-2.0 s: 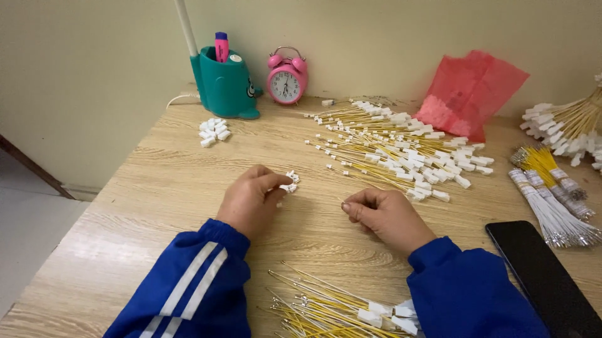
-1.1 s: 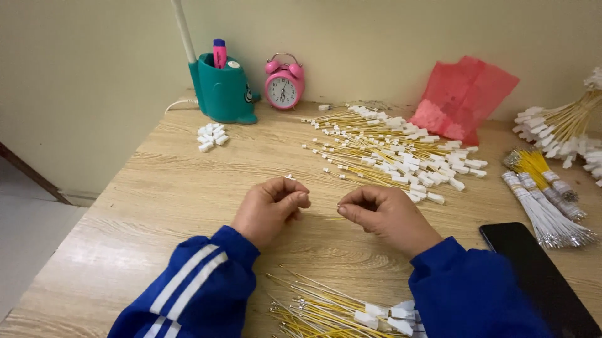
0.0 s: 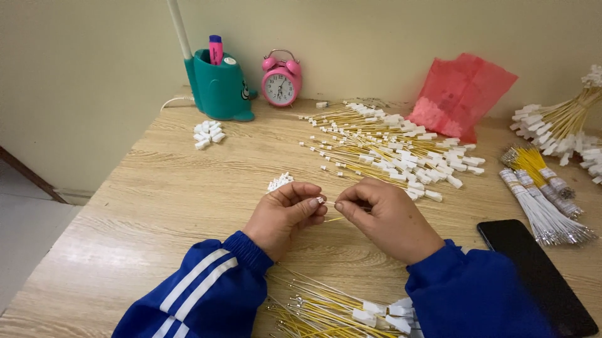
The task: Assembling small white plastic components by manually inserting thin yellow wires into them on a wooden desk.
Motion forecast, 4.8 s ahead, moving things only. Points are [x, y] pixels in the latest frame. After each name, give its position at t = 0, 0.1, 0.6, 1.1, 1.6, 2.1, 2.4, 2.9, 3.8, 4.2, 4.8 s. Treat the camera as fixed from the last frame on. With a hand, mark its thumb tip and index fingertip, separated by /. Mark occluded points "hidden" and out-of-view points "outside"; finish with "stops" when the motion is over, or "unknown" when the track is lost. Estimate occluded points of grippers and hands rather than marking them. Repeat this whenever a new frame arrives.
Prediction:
yellow and white wire pair with white plug: [336, 212] [336, 212] [338, 211] [338, 203] stops

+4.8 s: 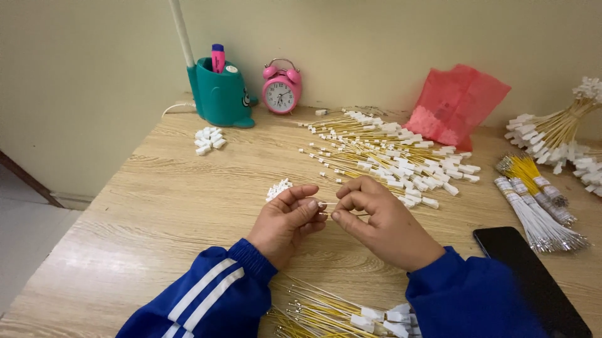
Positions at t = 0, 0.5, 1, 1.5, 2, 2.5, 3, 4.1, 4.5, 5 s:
yellow and white wire pair with white plug: [334, 207] [336, 209] [333, 216] [336, 211] [337, 211] [336, 209] [337, 209] [343, 202] [355, 212] [355, 212]
right hand: [336, 211]/[339, 218] [342, 202]/[347, 212] [336, 222]/[339, 225] [342, 208]/[348, 222] [342, 210]/[347, 220] [338, 206]/[341, 214] [339, 205]/[342, 215] [352, 201]/[353, 200] [373, 282]/[372, 263] [366, 324]/[366, 308]

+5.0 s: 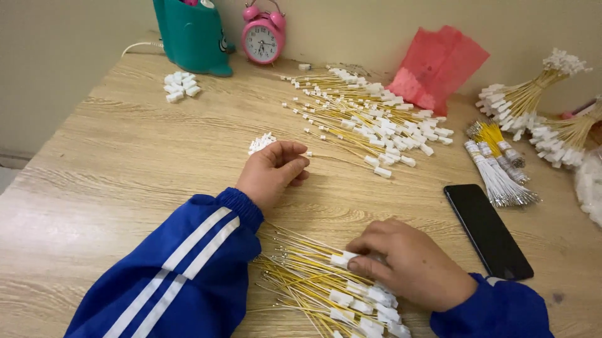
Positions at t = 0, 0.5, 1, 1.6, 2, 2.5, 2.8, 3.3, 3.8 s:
yellow and white wire pair with white plug: [313, 248] [333, 210] [342, 167] [342, 164] [342, 163] [340, 169] [328, 170] [315, 168] [318, 170]
left hand: [305, 161]/[304, 152] [295, 145]/[305, 152] [284, 132]/[301, 147] [297, 154]/[298, 149] [296, 153]/[298, 149] [296, 157]/[296, 144] [301, 164]/[297, 151] [299, 166]/[296, 156] [259, 152]/[263, 145]
right hand: [348, 267]/[347, 254] [372, 218]/[375, 209] [377, 174]/[374, 173] [379, 173]/[378, 170] [380, 172]/[379, 167] [379, 174]/[374, 177] [339, 167]/[336, 167] [323, 164]/[319, 167] [324, 170]/[322, 170]

